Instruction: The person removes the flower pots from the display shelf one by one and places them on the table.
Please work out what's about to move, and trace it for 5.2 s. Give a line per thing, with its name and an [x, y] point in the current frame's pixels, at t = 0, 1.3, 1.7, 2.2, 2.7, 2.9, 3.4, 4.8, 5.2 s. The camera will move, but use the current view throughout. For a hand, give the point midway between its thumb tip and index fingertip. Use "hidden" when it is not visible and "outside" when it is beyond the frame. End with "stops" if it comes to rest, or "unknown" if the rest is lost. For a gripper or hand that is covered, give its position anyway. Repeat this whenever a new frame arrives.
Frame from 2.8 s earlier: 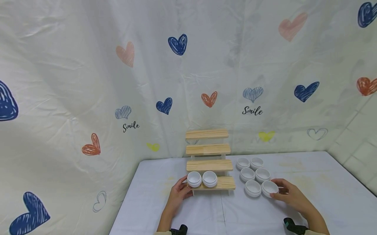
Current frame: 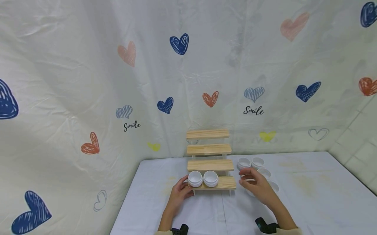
small white flower pot: [211, 179] [211, 179] [211, 178] [212, 178] [214, 180] [215, 180] [216, 180] [226, 185] [230, 188]
right hand: [244, 176] [219, 180] [216, 179] [217, 179] [218, 180] [219, 180] [220, 180] [230, 186] [234, 189]

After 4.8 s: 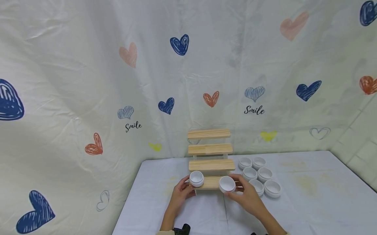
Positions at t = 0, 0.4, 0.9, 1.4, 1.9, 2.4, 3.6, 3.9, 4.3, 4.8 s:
small white flower pot: [227, 185] [231, 187] [234, 190] [240, 186] [245, 184] [247, 185] [261, 194] [262, 195] [263, 199] [262, 201]
right hand: [231, 185] [235, 189] [238, 191] [244, 187] [249, 185] [252, 185] [265, 193] [267, 195] [268, 198] [268, 201]

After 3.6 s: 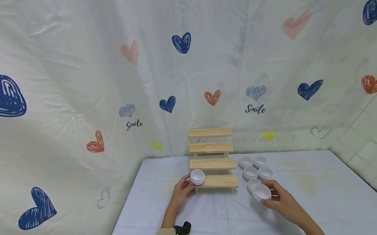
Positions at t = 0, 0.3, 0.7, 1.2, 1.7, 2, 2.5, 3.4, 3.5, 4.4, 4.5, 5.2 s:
small white flower pot: [262, 193] [263, 194] [263, 198] [263, 200] stops
right hand: [266, 192] [268, 194] [268, 197] [269, 200] [268, 202] [269, 203] [269, 203] [270, 202] [270, 202] [271, 203] [271, 202] [258, 187]

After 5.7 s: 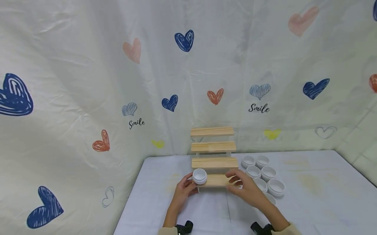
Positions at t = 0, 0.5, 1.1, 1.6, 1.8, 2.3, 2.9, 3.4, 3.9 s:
small white flower pot: [200, 176] [200, 176] [199, 176] [200, 177] [201, 176] [202, 177] [204, 178] [207, 181] [216, 185]
right hand: [231, 182] [213, 177] [205, 176] [205, 176] [207, 177] [208, 177] [209, 178] [212, 181] [221, 186]

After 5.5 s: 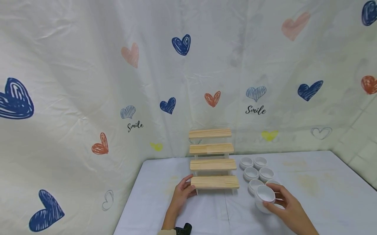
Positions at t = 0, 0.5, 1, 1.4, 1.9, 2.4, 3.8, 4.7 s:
small white flower pot: [265, 195] [273, 196] [280, 200] [283, 201] [284, 203] stops
right hand: [270, 194] [278, 196] [285, 200] [288, 201] stops

